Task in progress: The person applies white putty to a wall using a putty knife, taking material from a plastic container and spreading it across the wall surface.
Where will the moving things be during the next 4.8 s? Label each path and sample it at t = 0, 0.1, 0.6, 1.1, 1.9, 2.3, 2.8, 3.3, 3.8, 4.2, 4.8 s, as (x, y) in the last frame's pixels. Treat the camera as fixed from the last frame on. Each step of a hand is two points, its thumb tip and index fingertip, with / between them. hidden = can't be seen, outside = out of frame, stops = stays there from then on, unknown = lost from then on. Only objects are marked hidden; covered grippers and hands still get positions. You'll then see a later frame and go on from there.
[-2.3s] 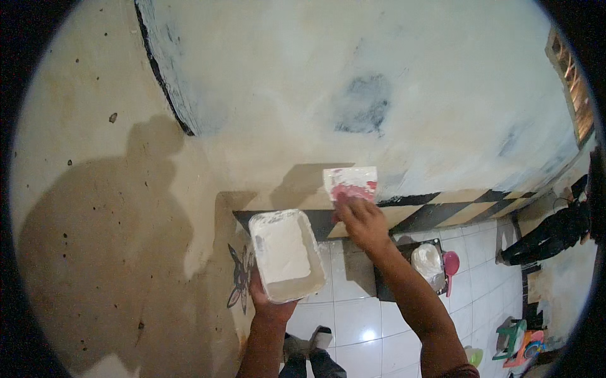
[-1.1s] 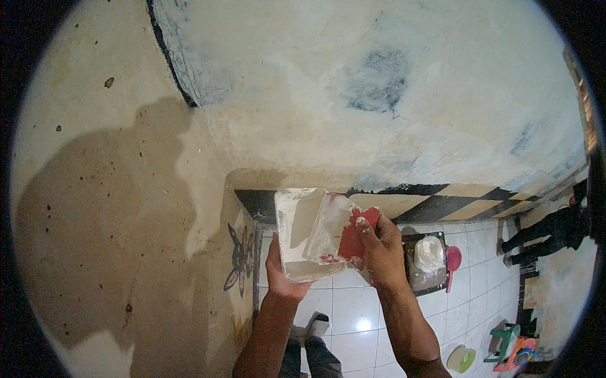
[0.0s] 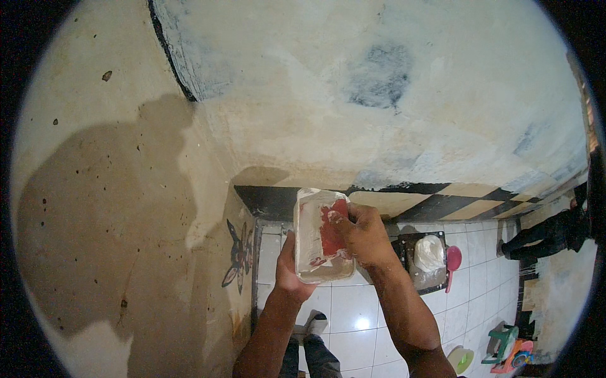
rectangular plastic container of white putty: (324, 235) (325, 235) (312, 229) (307, 216) (298, 224) (293, 224) (296, 225) (291, 228) (295, 227) (295, 229) (291, 231)
red plastic putty knife: (322, 231) (325, 230) (346, 220) (360, 192) (375, 116) (406, 150) (417, 80) (395, 102) (385, 133) (454, 116) (388, 103)
left hand: (295, 234)/(319, 220) (295, 233)/(317, 219) (281, 230)/(305, 216) (275, 219)/(299, 205) (266, 230)/(289, 215) (259, 229)/(284, 214) (279, 239)/(286, 214) (260, 235)/(282, 221) (264, 231)/(287, 216) (263, 229)/(286, 215) (260, 236)/(281, 221)
right hand: (332, 215)/(328, 218) (336, 211)/(329, 215) (366, 211)/(356, 205) (375, 205)/(373, 199) (356, 132)/(360, 129) (410, 148)/(414, 150) (393, 91)/(404, 98) (371, 129)/(377, 128) (370, 153)/(371, 144) (440, 113)/(446, 118) (361, 139)/(363, 129)

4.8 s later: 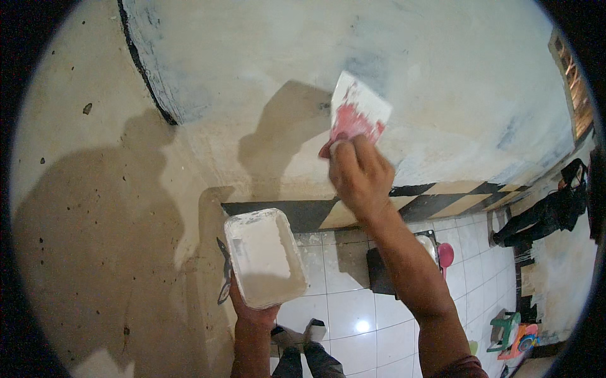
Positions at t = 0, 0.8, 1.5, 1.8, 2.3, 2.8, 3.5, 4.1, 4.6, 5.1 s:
red plastic putty knife: (357, 115) (330, 127) (348, 155) (378, 121) (318, 188) (328, 139) (379, 163) (376, 160) (276, 150) (359, 152)
right hand: (329, 159)/(330, 148) (311, 159)/(308, 150) (337, 175)/(334, 168) (354, 150)/(360, 151) (313, 217)/(307, 208) (306, 161)/(303, 150) (362, 182)/(363, 180) (367, 174)/(370, 172) (269, 180)/(270, 166) (348, 175)/(344, 166)

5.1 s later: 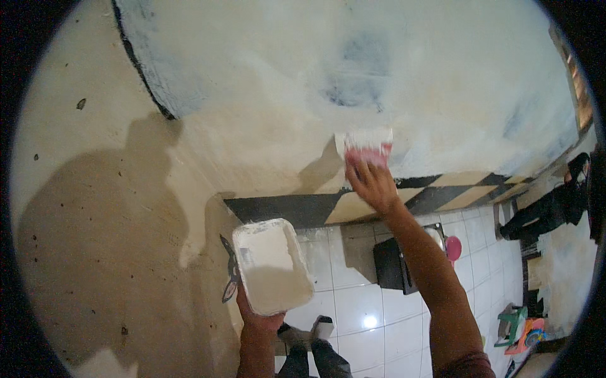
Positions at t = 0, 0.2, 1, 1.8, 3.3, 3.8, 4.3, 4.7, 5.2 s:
rectangular plastic container of white putty: (273, 266) (270, 268) (271, 267) (285, 254) (294, 260) (296, 262) (301, 260) (304, 260) (287, 259)
red plastic putty knife: (365, 150) (394, 124) (375, 220) (326, 246) (302, 256) (299, 256) (303, 262) (312, 261) (303, 268)
left hand: (242, 273)/(261, 257) (239, 275)/(259, 259) (244, 273)/(261, 254) (255, 263)/(275, 244) (267, 265)/(289, 247) (270, 267)/(286, 250) (269, 263)/(290, 247) (272, 262)/(294, 248) (254, 263)/(276, 244)
right hand: (354, 174)/(350, 165) (377, 156)/(381, 156) (373, 232)/(381, 219) (343, 249)/(341, 236) (309, 249)/(310, 244) (307, 249)/(306, 247) (309, 256)/(305, 252) (329, 252)/(321, 252) (316, 258)/(312, 259)

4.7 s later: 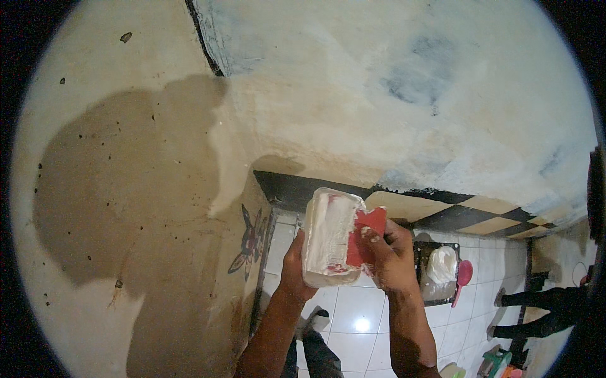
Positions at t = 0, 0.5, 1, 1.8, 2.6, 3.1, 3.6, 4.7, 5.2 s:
rectangular plastic container of white putty: (334, 237) (319, 231) (326, 234) (310, 231) (276, 229) (261, 250) (263, 260) (261, 264) (263, 266)
red plastic putty knife: (347, 235) (336, 242) (325, 232) (352, 222) (348, 177) (359, 118) (383, 128) (309, 143) (331, 188)
left hand: (301, 231)/(326, 223) (283, 227)/(311, 213) (290, 228)/(318, 219) (274, 229)/(303, 217) (243, 231)/(263, 214) (231, 254)/(251, 235) (231, 265)/(251, 246) (231, 270)/(250, 254) (231, 271)/(249, 256)
right hand: (368, 229)/(359, 229) (353, 234)/(347, 235) (335, 225)/(329, 226) (378, 234)/(367, 233) (352, 188)/(349, 185) (376, 121)/(371, 118) (398, 123)/(396, 124) (290, 159)/(299, 147) (332, 194)/(332, 188)

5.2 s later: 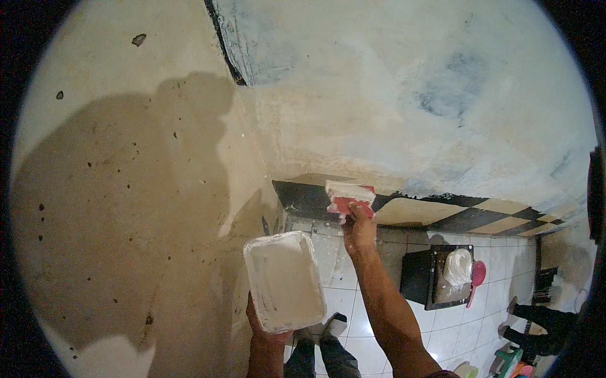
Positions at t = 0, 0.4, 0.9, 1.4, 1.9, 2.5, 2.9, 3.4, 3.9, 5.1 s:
red plastic putty knife: (350, 199) (345, 159) (310, 170) (388, 159) (403, 163) (415, 176) (416, 151) (420, 156) (313, 161) (302, 163)
right hand: (351, 205)/(351, 199) (347, 164)/(345, 162) (306, 174)/(304, 170) (390, 167)/(389, 166) (414, 172)/(411, 173) (423, 181)/(422, 177) (429, 152)/(428, 151) (433, 163)/(426, 162) (297, 181)/(304, 171) (305, 186)/(308, 182)

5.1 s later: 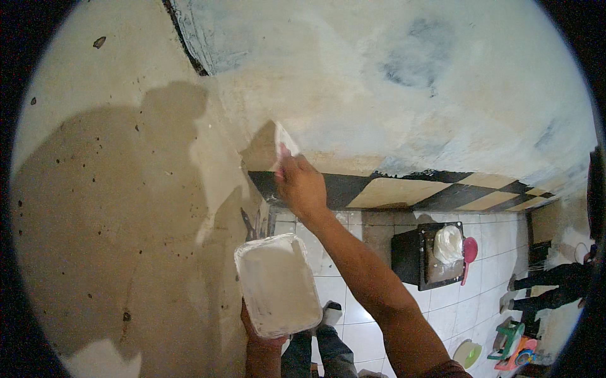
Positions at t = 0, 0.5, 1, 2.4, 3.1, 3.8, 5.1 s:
rectangular plastic container of white putty: (278, 285) (277, 286) (281, 282) (296, 278) (290, 285) (304, 275) (370, 242)
red plastic putty knife: (285, 147) (337, 130) (317, 158) (356, 163) (298, 139) (404, 220) (373, 242)
left hand: (244, 295)/(264, 273) (244, 294)/(265, 273) (247, 289)/(266, 270) (265, 284)/(286, 266) (256, 293)/(275, 273) (270, 281)/(291, 262) (340, 236)/(362, 228)
right hand: (291, 172)/(293, 167) (348, 129)/(346, 128) (316, 157)/(314, 153) (338, 168)/(345, 164) (287, 173)/(291, 164) (415, 223)/(415, 213) (382, 236)/(379, 238)

